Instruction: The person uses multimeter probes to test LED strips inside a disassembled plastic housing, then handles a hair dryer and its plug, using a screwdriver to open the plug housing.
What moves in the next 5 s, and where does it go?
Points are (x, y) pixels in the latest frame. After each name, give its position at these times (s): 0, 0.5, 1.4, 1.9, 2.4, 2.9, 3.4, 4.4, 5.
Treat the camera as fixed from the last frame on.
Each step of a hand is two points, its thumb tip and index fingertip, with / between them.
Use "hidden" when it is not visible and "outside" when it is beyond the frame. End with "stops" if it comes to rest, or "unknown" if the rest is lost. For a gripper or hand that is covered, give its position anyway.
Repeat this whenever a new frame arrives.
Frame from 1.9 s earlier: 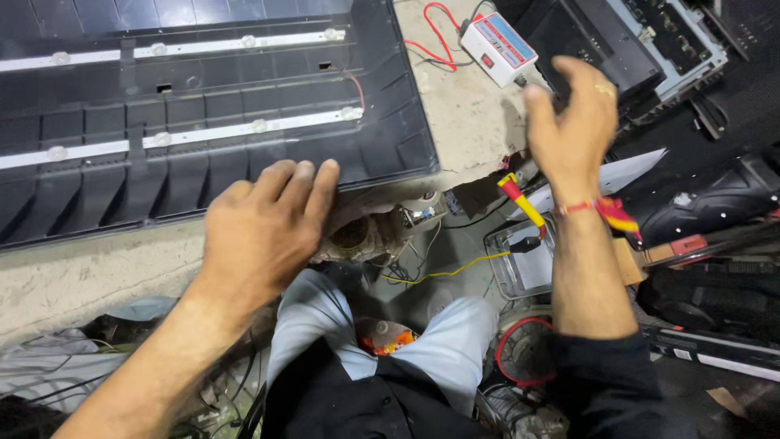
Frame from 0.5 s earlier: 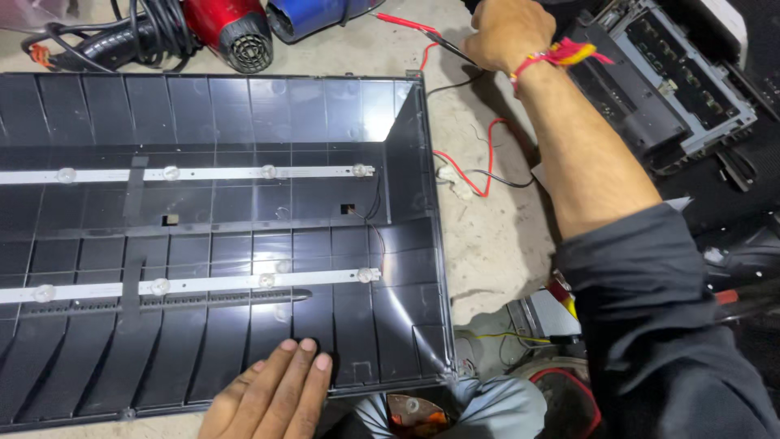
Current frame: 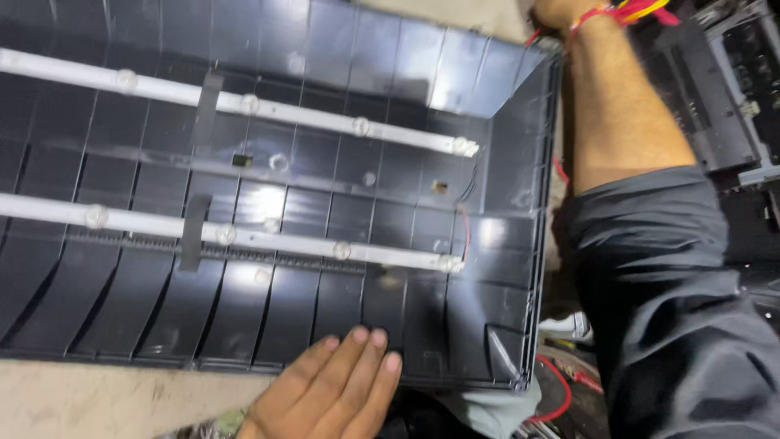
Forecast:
red test probe: hidden hidden (371, 182) (431, 161) (440, 240) (455, 225) (462, 215) (456, 229) hidden
black test probe: hidden hidden (778, 213) (633, 234) (549, 196) (527, 209) (519, 204) (510, 197) (501, 200)
left hand: (380, 376)/(387, 358) (367, 373)/(359, 377) (407, 294)/(397, 282) (443, 240)/(420, 238) (425, 302)/(405, 282) (435, 280)/(422, 261) (441, 271)/(436, 256) (432, 279)/(441, 271) (417, 292)/(439, 282)

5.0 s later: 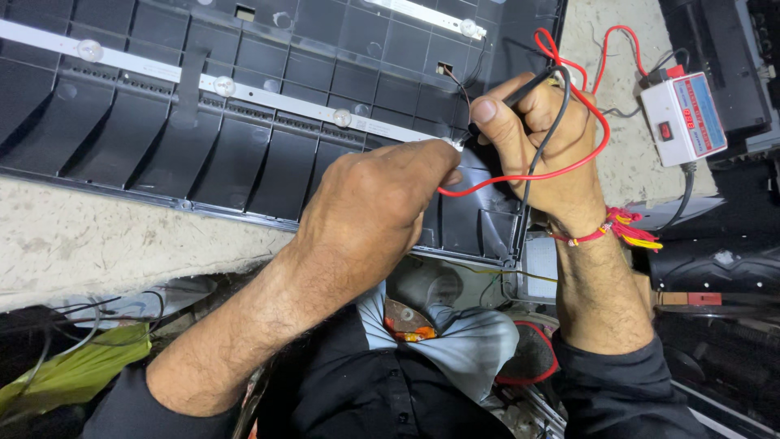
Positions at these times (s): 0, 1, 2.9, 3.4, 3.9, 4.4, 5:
red test probe: hidden hidden hidden hidden outside (542, 45) (517, 134)
black test probe: (512, 100) (540, 106) (700, 36) (573, 42) (482, 39) (368, 10) (284, 112)
left hand: (422, 179)/(446, 164) (484, 199)/(473, 190) unknown
right hand: (481, 99)/(490, 120) (511, 103)/(514, 124) (681, 72)/(677, 35) (542, 58)/(541, 3) (574, 43)/(602, 6) (517, 33)/(526, 51) (493, 120)/(492, 127)

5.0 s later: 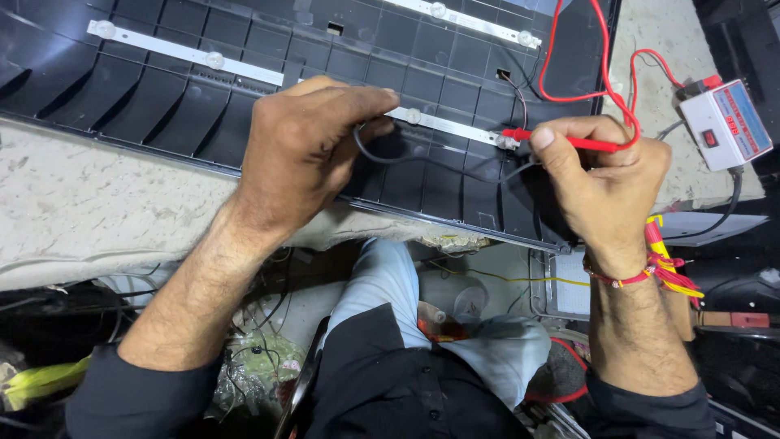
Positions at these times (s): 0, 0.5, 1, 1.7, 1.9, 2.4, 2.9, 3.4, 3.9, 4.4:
red test probe: (567, 141) (554, 144) (552, 146) (546, 149) (548, 150) (543, 150) (543, 144) (583, 145) (577, 169) (573, 169)
black test probe: (372, 118) (373, 126) (372, 133) (376, 130) (378, 133) (377, 130) (374, 128) (375, 134) (373, 139) (374, 140)
left hand: (386, 123)/(392, 101) (380, 129)/(389, 111) (376, 132)/(388, 116) (376, 134)/(392, 116) (373, 130)/(396, 116) (373, 132)/(396, 118) (374, 131)/(395, 118) (370, 134)/(394, 121) (380, 139)/(392, 126) (375, 139)/(394, 128)
right hand: (545, 128)/(542, 136) (527, 135)/(530, 140) (526, 138)/(530, 141) (522, 138)/(527, 142) (524, 142)/(529, 138) (519, 141)/(525, 145) (518, 135)/(526, 143) (559, 129)/(559, 141) (553, 149)/(564, 161) (551, 154)/(560, 162)

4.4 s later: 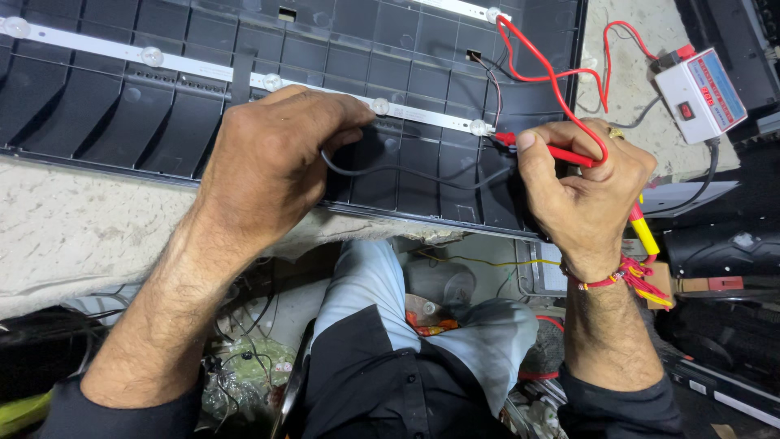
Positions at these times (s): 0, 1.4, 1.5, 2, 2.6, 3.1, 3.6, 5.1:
red test probe: (552, 151) (541, 154) (539, 154) (537, 154) (574, 94) outside outside outside
black test probe: (342, 133) (432, 139) (432, 139) (428, 137) (433, 156) outside outside outside
left hand: (343, 132)/(362, 119) (429, 148)/(457, 123) (429, 146)/(456, 121) (414, 143)/(452, 121) (408, 163)/(451, 141) (424, 15)/outside outside outside
right hand: (529, 137)/(539, 145) (518, 139)/(529, 153) (517, 139)/(529, 153) (514, 139)/(526, 153) (555, 78)/(553, 92) outside outside outside/(534, 3)

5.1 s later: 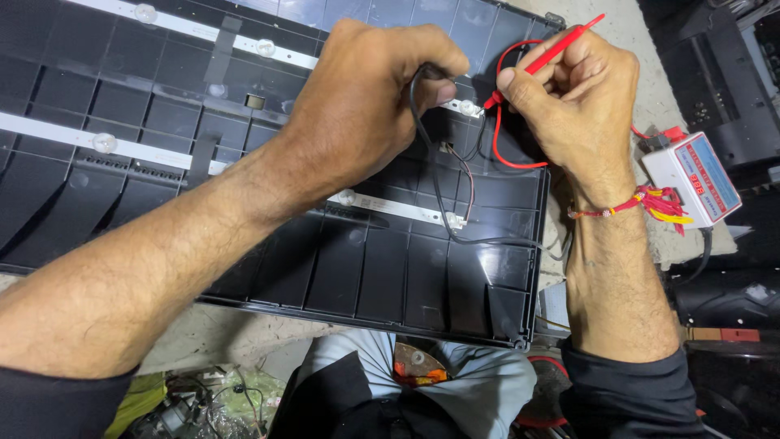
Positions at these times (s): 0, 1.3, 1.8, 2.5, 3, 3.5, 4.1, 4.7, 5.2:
black test probe: (431, 73) (424, 93) (437, 98) (428, 98) (430, 99) (432, 97) (432, 97) (424, 70) outside
left hand: (448, 86)/(453, 77) (437, 102)/(450, 92) (432, 109)/(457, 84) (432, 112)/(449, 93) (444, 114)/(454, 93) (446, 114)/(454, 95) (447, 113)/(453, 96) (381, 63)/(407, 55) outside
right hand: (507, 74)/(522, 81) (510, 74)/(525, 83) (509, 65)/(523, 82) (498, 68)/(514, 77) (501, 67)/(517, 75) (500, 66)/(517, 75) (499, 65)/(516, 74) (503, 60)/(516, 64) (513, 65)/(530, 71)

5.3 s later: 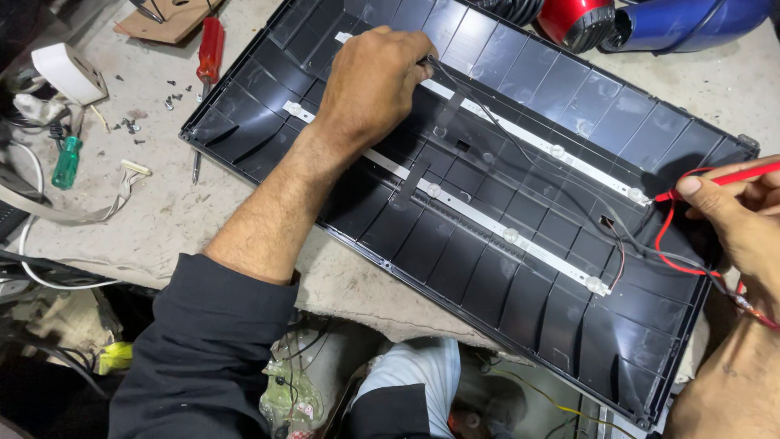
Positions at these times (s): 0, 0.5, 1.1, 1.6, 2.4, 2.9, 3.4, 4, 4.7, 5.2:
black test probe: (428, 61) (435, 50) (443, 69) (445, 73) hidden hidden (537, 113) (531, 122) (535, 130) (617, 150)
left hand: (432, 64)/(430, 63) (454, 64)/(453, 60) (458, 77)/(459, 77) (464, 83)/(461, 83) unknown

